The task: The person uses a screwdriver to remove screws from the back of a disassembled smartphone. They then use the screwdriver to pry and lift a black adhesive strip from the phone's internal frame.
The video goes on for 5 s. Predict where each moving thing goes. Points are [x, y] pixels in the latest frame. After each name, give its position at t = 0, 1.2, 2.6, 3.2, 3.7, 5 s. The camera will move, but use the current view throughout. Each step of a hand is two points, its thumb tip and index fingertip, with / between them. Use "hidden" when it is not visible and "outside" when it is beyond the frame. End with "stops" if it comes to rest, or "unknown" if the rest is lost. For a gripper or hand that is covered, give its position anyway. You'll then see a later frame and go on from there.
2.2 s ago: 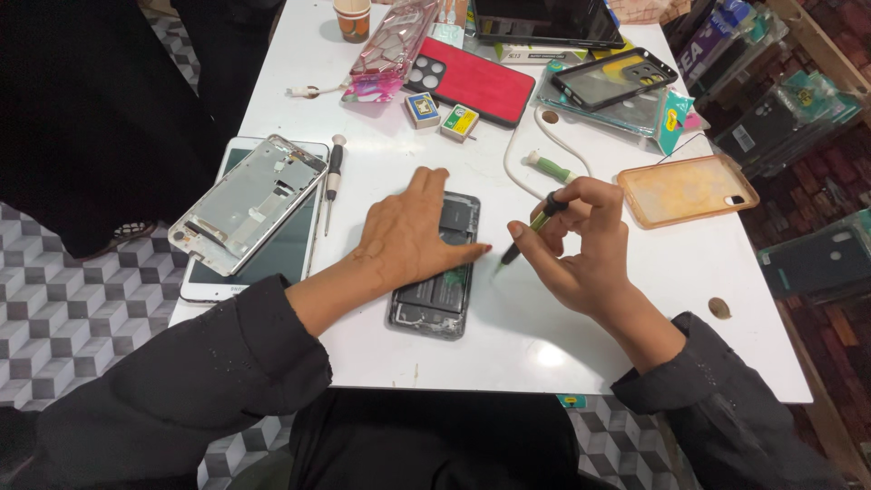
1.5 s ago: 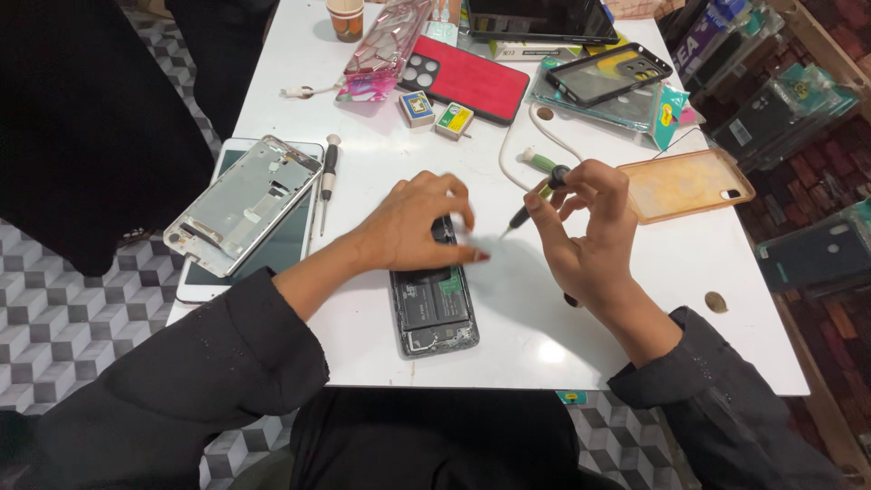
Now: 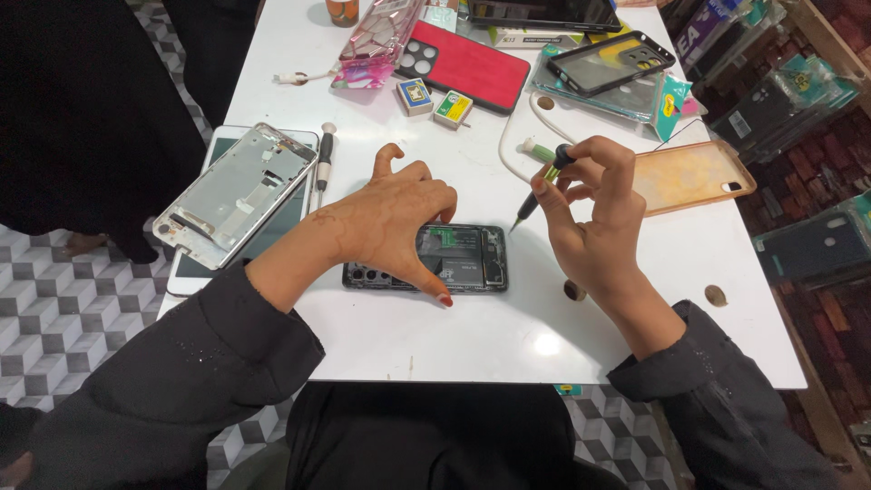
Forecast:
green and black precision screwdriver: [543, 185] [528, 182] [518, 186] [521, 183] [519, 182] [525, 174]
left hand: [442, 312]/[431, 233] [442, 312]/[434, 234] [450, 318]/[479, 242] stops
right hand: [536, 178]/[579, 151] [515, 198]/[559, 148] [513, 206]/[545, 155] [515, 200]/[554, 147] [515, 202]/[546, 146] [521, 198]/[552, 125]

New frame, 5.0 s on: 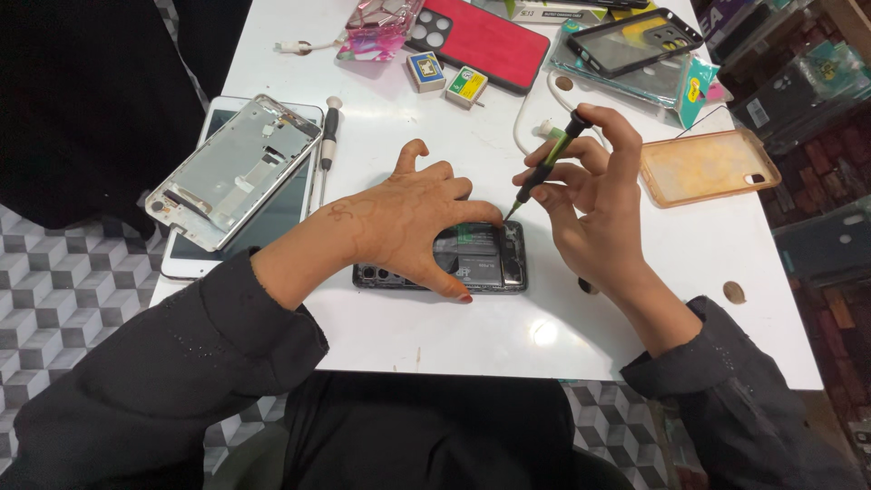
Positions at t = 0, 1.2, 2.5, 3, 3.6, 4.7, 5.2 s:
green and black precision screwdriver: [546, 163] [551, 163] [539, 172] [532, 175] [529, 184] [535, 180] [535, 177]
left hand: [459, 308]/[494, 229] [490, 247]/[495, 223] [484, 258]/[490, 232] stops
right hand: [538, 189]/[579, 112] [540, 188]/[586, 118] [524, 195]/[567, 130] [520, 205]/[555, 135] [518, 210]/[545, 158] [517, 203]/[561, 138] [523, 203]/[567, 133]

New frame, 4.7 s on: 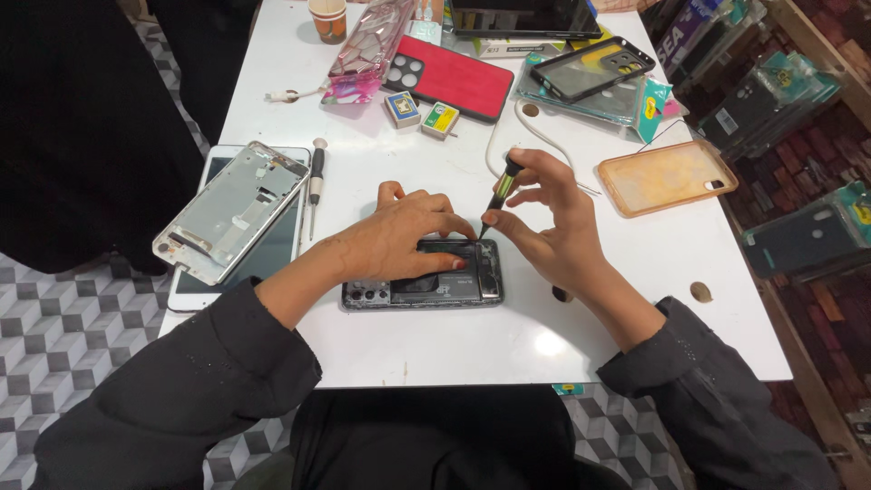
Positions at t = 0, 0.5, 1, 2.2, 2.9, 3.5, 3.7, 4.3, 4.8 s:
green and black precision screwdriver: [501, 193] [500, 190] [503, 191] [504, 194] [510, 193] [510, 202] [505, 215] [498, 223] [503, 225]
left hand: [463, 270]/[470, 249] [464, 270]/[470, 248] [463, 271]/[472, 248] [463, 270]/[472, 250] [463, 255]/[473, 239] [449, 236]/[454, 239] [431, 209]/[435, 212] [414, 199]/[418, 201] [416, 201]/[418, 201]
right hand: [488, 216]/[518, 153] [493, 215]/[522, 149] [503, 210]/[522, 150] [503, 211]/[525, 155] [504, 212]/[536, 158] [505, 228]/[535, 167] [502, 238]/[522, 178] [492, 248]/[512, 192] [504, 236]/[520, 195]

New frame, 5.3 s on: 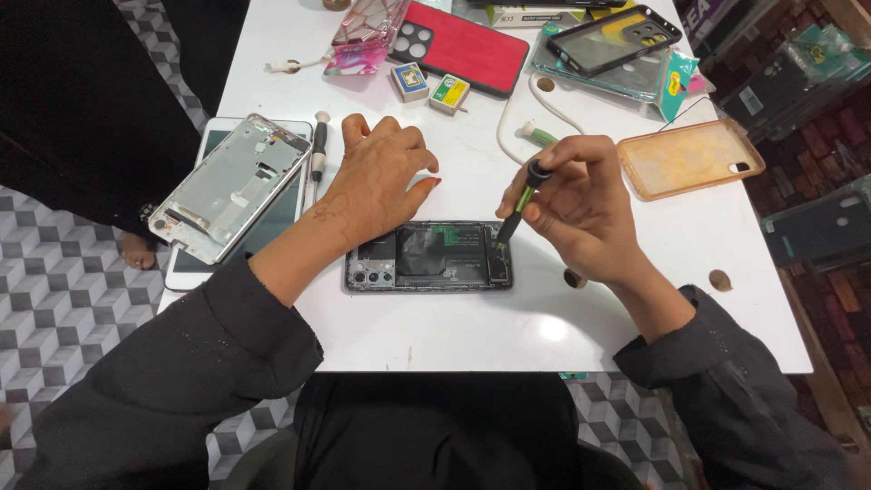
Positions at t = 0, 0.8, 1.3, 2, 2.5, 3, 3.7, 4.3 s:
green and black precision screwdriver: [521, 203] [522, 202] [523, 200] [517, 191] [510, 192] stops
left hand: [434, 185]/[429, 179] [434, 182]/[429, 176] [401, 147]/[403, 146] [388, 187]/[349, 169] [401, 187]/[363, 170] [430, 235]/[417, 197] [461, 306]/[478, 248] [477, 278]/[479, 255]
right hand: [520, 210]/[547, 165] [521, 212]/[544, 169] [525, 204]/[548, 163] [511, 219]/[530, 152] [507, 217]/[527, 144] [495, 229]/[514, 151] [499, 229]/[516, 157] [503, 221]/[525, 152]

